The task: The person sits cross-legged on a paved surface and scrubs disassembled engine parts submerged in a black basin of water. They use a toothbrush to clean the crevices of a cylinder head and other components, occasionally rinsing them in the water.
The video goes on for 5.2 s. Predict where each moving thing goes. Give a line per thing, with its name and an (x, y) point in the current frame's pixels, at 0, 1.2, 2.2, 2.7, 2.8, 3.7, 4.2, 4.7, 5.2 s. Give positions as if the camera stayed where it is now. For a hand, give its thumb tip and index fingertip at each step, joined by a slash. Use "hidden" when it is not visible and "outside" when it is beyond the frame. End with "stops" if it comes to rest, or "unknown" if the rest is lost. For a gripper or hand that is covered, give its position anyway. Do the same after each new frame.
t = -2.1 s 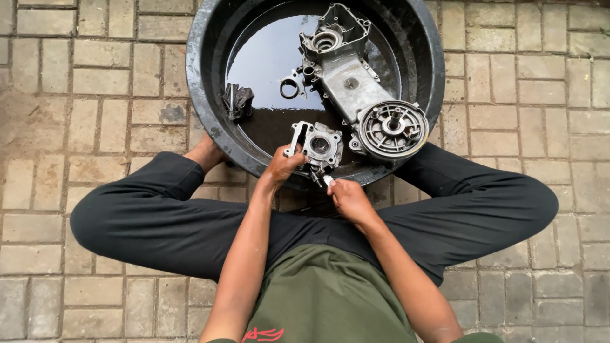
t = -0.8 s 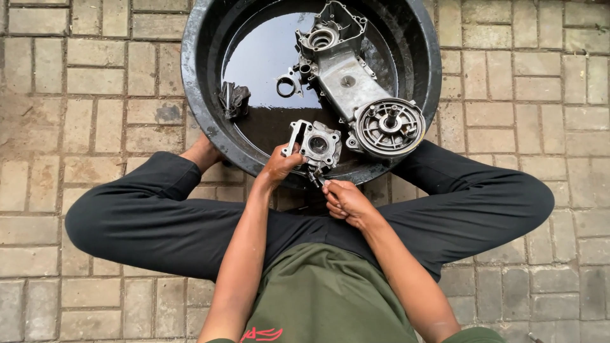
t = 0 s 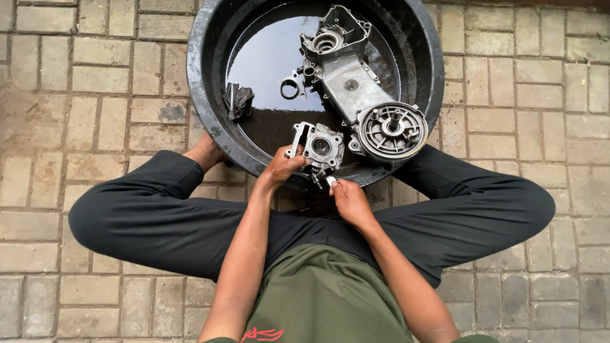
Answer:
silver metal cylinder head: (317, 150) (318, 150) (273, 144) (270, 140) (270, 139) (297, 147) (302, 149) stops
small flat metal scraper blade: (331, 181) (327, 185) hidden hidden hidden (331, 168) (333, 168) (333, 171) (330, 175)
left hand: (307, 163)/(299, 161) (308, 164)/(298, 162) (261, 158)/(260, 156) (258, 156)/(256, 154) (259, 156)/(257, 155) (292, 159)/(283, 163) (299, 148)/(286, 160) (304, 146)/(292, 158) (306, 147)/(295, 158)
right hand: (335, 182)/(331, 194) (330, 185)/(327, 197) (332, 155)/(333, 157) (315, 147)/(314, 146) (316, 142)/(315, 140) (330, 178)/(330, 176) (333, 178)/(333, 174) (334, 174)/(338, 176) (333, 178)/(331, 180)

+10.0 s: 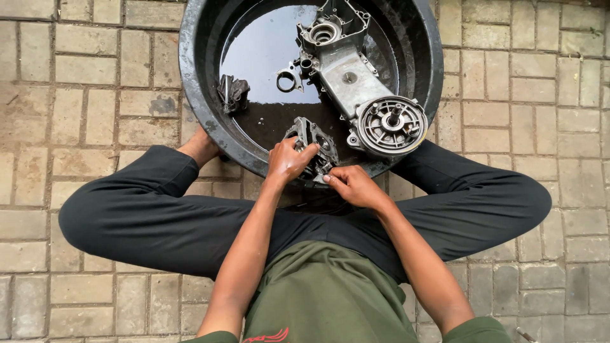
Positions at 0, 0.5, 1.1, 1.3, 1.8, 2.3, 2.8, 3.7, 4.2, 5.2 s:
silver metal cylinder head: (311, 148) (310, 147) (311, 147) (309, 147) (309, 146) (302, 142) (299, 146) stops
small flat metal scraper blade: (321, 178) (327, 166) (323, 169) (324, 164) (327, 167) (334, 157) (325, 167) (332, 160) (328, 168) (328, 168)
left hand: (315, 146)/(299, 157) (316, 146)/(301, 157) (315, 145)/(299, 156) (315, 146)/(299, 157) (321, 144)/(305, 156) (324, 140)/(304, 136) (324, 143)/(303, 144) (332, 136)/(314, 139) (329, 135)/(314, 137) (322, 131)/(312, 136)
right hand: (328, 177)/(333, 186) (330, 168)/(334, 175) (328, 169)/(337, 177) (332, 163)/(338, 171) (331, 168)/(337, 176) (345, 157)/(347, 167) (334, 166)/(337, 175) (333, 160)/(341, 164) (328, 172)/(333, 178) (330, 169)/(330, 175)

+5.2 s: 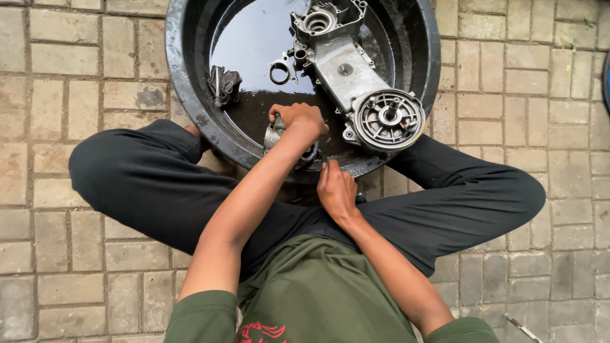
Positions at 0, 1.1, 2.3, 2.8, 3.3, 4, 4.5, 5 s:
silver metal cylinder head: (293, 141) (288, 138) (285, 137) (280, 137) (275, 68) (300, 4) (289, 28) (295, 45)
small flat metal scraper blade: (324, 164) (323, 150) hidden hidden hidden hidden (325, 76) (327, 82)
left hand: (318, 126)/(308, 131) (312, 125)/(299, 124) (290, 103)/(290, 113) (262, 95)/(268, 105) (233, 88)/(270, 86) (260, 28)/outside (261, 46)/(297, 31) (266, 73)/(277, 56)
right hand: (327, 165)/(326, 171) (328, 153)/(323, 162) (295, 148)/(303, 113) (290, 147)/(289, 119) (292, 70)/(317, 45) (388, 57)/(380, 71) (332, 76)/(333, 104) (333, 82)/(336, 109)

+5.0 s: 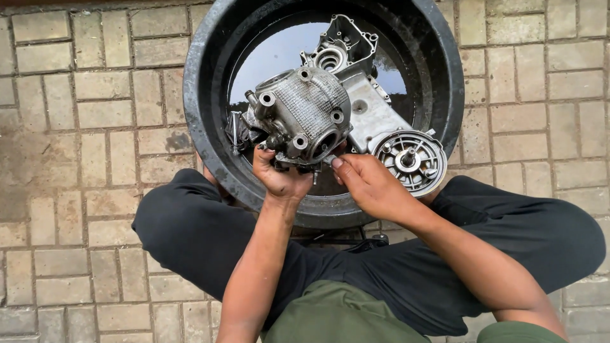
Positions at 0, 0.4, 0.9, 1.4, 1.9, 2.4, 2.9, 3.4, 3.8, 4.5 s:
silver metal cylinder head: (299, 116) (297, 118) (299, 119) (300, 119) (300, 120) (304, 118) (308, 121) (309, 121) (311, 124) (271, 114)
small flat metal scraper blade: (331, 160) (328, 163) (328, 165) (332, 164) (328, 167) (328, 162) (325, 167) (327, 165) (326, 171) (324, 181)
left hand: (273, 148)/(283, 127) (270, 147)/(282, 129) (274, 150)/(285, 132) (275, 149)/(283, 136) (277, 151)/(284, 136) (279, 146)/(287, 128) (281, 144)/(290, 125) (283, 143)/(294, 123) (285, 147)/(296, 127) (250, 140)/(266, 110)
right hand: (337, 160)/(342, 187) (335, 163)/(340, 190) (336, 165)/(343, 192) (339, 163)/(349, 192) (336, 168)/(342, 195) (332, 165)/(344, 181) (330, 169)/(343, 177) (334, 168)/(344, 180) (328, 169)/(347, 188) (336, 185)/(339, 201)

